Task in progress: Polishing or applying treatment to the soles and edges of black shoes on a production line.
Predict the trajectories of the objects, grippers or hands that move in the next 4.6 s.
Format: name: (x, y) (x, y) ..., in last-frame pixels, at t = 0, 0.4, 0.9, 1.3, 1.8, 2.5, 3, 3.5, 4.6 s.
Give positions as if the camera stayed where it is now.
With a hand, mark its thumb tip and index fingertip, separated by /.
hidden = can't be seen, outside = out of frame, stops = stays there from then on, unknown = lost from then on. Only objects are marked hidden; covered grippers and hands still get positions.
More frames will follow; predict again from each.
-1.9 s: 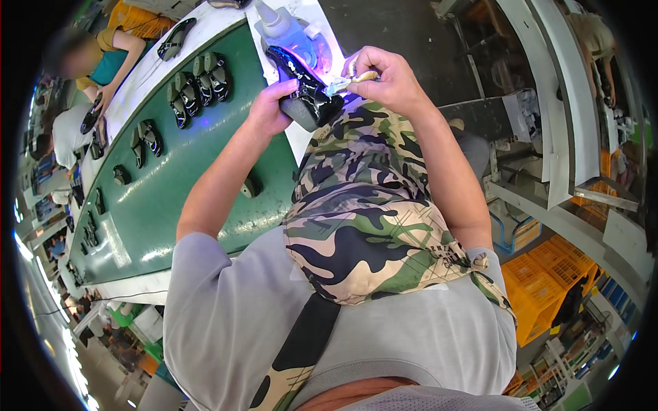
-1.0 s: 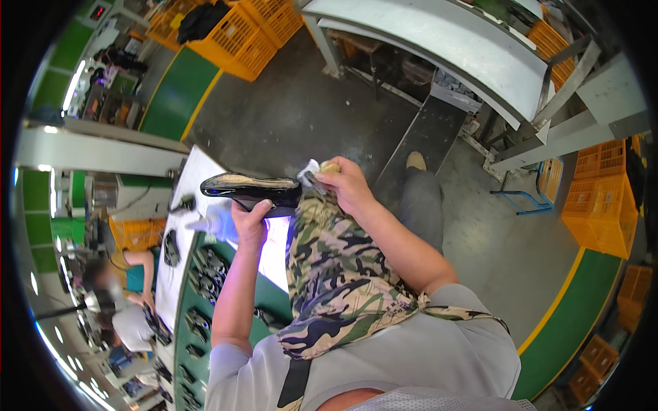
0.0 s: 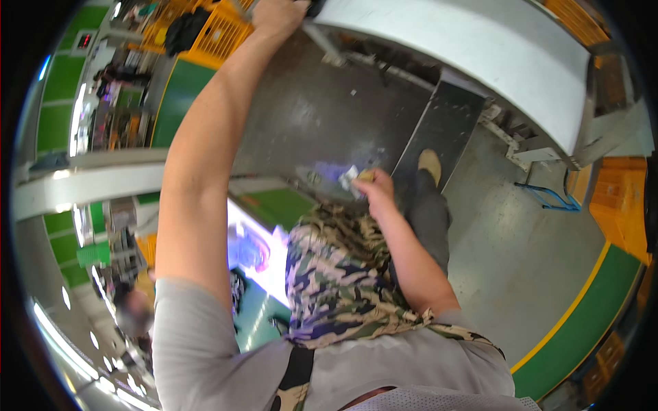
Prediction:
small cloth-wrapped brush: (356, 178) (375, 168) (351, 180) (303, 202) (251, 252) (232, 279) (228, 269) (251, 277) (281, 263)
glossy black shoe: (280, 325) (280, 325) (290, 316) (251, 312) (237, 322) (238, 310) (252, 309) (251, 313) (246, 300)
left hand: (309, 1)/outside (275, 270)/(263, 261) (302, 306)/(299, 312) (261, 304)/(262, 294) (257, 295)/(237, 287) (266, 290)/(242, 279) (277, 312)/(272, 285) (267, 308)/(272, 280) (256, 287)/(257, 261)
right hand: (354, 182)/(360, 178) (377, 166)/(380, 164) (351, 175)/(353, 173) (301, 200)/(305, 194) (251, 257)/(253, 249) (234, 284)/(234, 276) (229, 271)/(230, 265) (253, 278)/(254, 272) (283, 267)/(287, 261)

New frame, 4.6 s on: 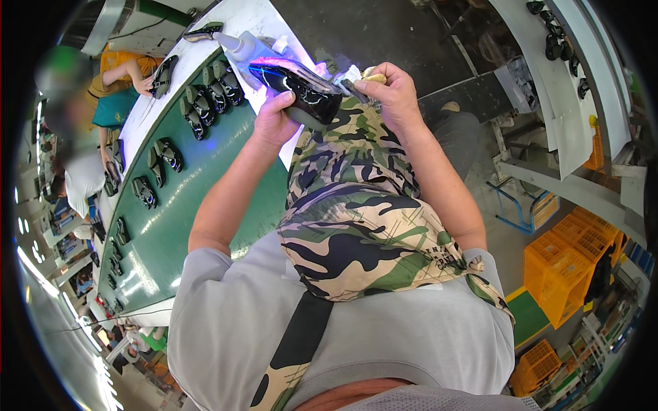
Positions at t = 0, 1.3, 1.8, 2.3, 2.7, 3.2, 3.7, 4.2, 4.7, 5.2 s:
small cloth-wrapped brush: (358, 79) (435, 78) (438, 80) (435, 83) (466, 89) (463, 62) (399, 36) (331, 47) (351, 56) (306, 57)
glossy black shoe: (230, 84) (230, 84) (230, 84) (230, 84) (226, 82) (207, 101) (233, 172) (245, 168) (248, 166) (257, 115)
glossy black shoe: (216, 90) (216, 90) (216, 90) (216, 90) (210, 90) (198, 105) (230, 185) (242, 183) stops
right hand: (358, 85)/(368, 81) (438, 79)/(441, 84) (440, 79)/(444, 82) (441, 79)/(442, 81) (473, 84)/(471, 85) (470, 58)/(470, 61) (405, 29)/(406, 30) (336, 39)/(339, 41) (351, 55)/(359, 52) (304, 63)/(312, 54)

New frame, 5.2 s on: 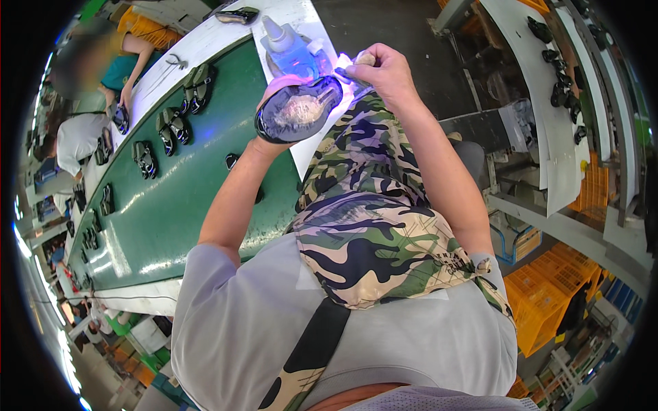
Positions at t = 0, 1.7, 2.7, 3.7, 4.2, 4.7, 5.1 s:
small cloth-wrapped brush: (353, 66) (373, 97) (446, 81) (450, 115) (446, 113) (377, 60) (348, 58)
glossy black shoe: (298, 109) (331, 94) (444, 19) hidden hidden hidden hidden
glossy black shoe: (241, 171) (241, 171) (241, 171) (241, 171) (261, 170) (247, 109) (288, 94)
left hand: (320, 112)/(302, 80) (325, 91)/(332, 71) (433, 45)/(422, 7) (571, 67)/(573, 44) (276, 176)/(263, 185) (244, 122)/(250, 97) (315, 101)/(314, 69)
right hand: (350, 70)/(359, 64) (374, 103)/(388, 96) (447, 85)/(451, 88) (456, 112)/(456, 115) (454, 109)/(453, 111) (381, 57)/(388, 55) (345, 58)/(355, 56)

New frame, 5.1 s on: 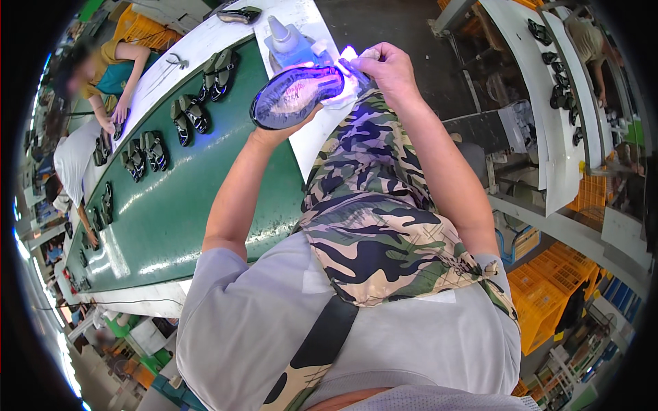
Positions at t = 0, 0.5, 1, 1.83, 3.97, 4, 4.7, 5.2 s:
small cloth-wrapped brush: (356, 62) (361, 48) (356, 51) (399, 85) (472, 33) (464, 26) outside outside
glossy black shoe: (296, 97) (338, 90) (342, 107) (354, 81) hidden hidden hidden hidden
glossy black shoe: (239, 15) (239, 15) (239, 15) (239, 15) (239, 15) (239, 15) (192, 42) (326, 255)
left hand: (323, 104)/(322, 72) (344, 113)/(341, 77) (335, 131)/(348, 103) (330, 80)/(335, 64) (219, 61)/(219, 71) (214, 49)/(214, 62) (216, 45)/(190, 62) (316, 251)/(324, 251)
right hand: (353, 62)/(362, 60) (360, 53)/(367, 48) (362, 54)/(368, 50) (400, 90)/(408, 89) (478, 32)/(479, 32) (470, 24)/(471, 23) outside outside

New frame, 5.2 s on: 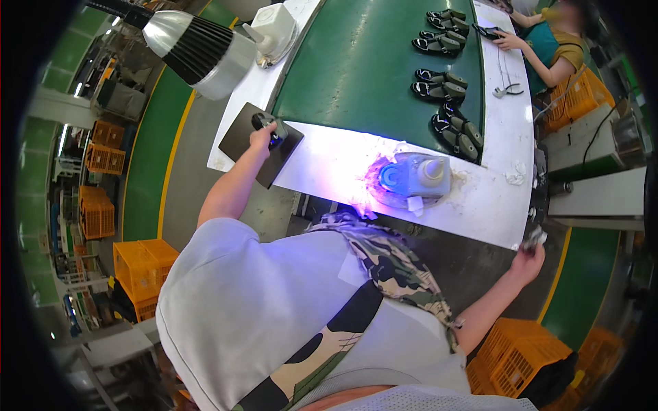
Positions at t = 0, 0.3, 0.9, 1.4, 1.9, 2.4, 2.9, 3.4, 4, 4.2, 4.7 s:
small cloth-wrapped brush: (534, 240) (521, 218) (487, 239) (497, 204) (513, 158) (518, 128) (533, 147) (535, 181) (515, 167) (508, 162) (506, 162)
glossy black shoe: (269, 128) (250, 87) stops
glossy black shoe: (453, 138) (453, 138) (453, 138) (453, 138) (453, 138) (453, 138) (449, 144) (441, 125) (425, 83) (403, 101) (393, 108)
glossy black shoe: (463, 124) (463, 124) (463, 124) (463, 124) (463, 124) (463, 124) (445, 119) (422, 110) (408, 71) (412, 76) (412, 76)
plastic dispenser bottle on a round tray: (416, 177) (416, 177) (430, 178) (475, 178) (501, 159) (514, 137) stops
left hand: (274, 123)/(273, 129) (288, 103)/(274, 99) (386, 192)/(393, 157) (441, 206)/(433, 170) (480, 197)/(460, 169) (483, 166)/(480, 153) (441, 142)/(457, 134) (431, 131)/(451, 117) (416, 82)/(426, 81) (397, 99)/(405, 100) (399, 116)/(381, 97)
right hand: (540, 245)/(539, 241) (526, 224)/(528, 224) (495, 239)/(495, 240) (504, 204)/(505, 206) (519, 158)/(521, 159) (523, 128)/(525, 129) (537, 147)/(539, 147) (540, 186)/(543, 185) (514, 169)/(519, 168) (509, 167)/(511, 164) (509, 167)/(509, 163)

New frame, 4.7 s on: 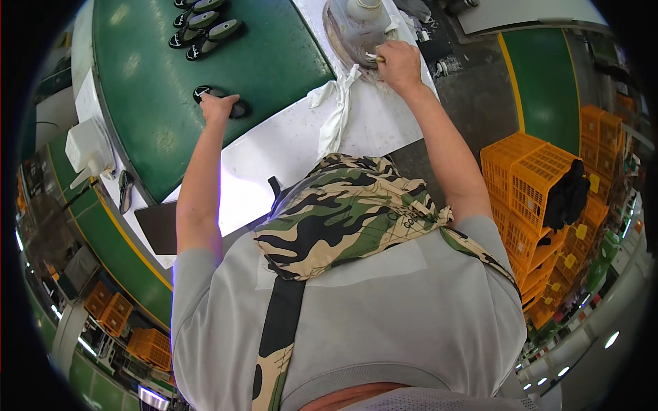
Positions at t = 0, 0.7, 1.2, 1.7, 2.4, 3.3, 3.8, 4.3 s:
small cloth-wrapped brush: (375, 57) (395, 51) (389, 54) (354, 60) (229, 111) (228, 217) (261, 280) (283, 288)
glossy black shoe: (221, 102) (223, 112) (217, 112) (208, 107) (251, 223) (291, 246) (302, 306) (291, 324)
white rag: (335, 109) (341, 92) (353, 83) stops
left hand: (235, 97)/(207, 95) (374, 130)/(369, 131) (242, 112)/(215, 120) (218, 105)/(219, 105) (247, 176)/(219, 174) (315, 229)/(288, 218) (309, 279)/(287, 259) (283, 304)/(273, 290)
right hand: (382, 59)/(380, 56) (392, 50)/(398, 49) (389, 49)/(395, 49) (355, 58)/(364, 57) (234, 117)/(232, 100) (234, 216)/(227, 202) (265, 275)/(258, 271) (285, 283)/(274, 280)

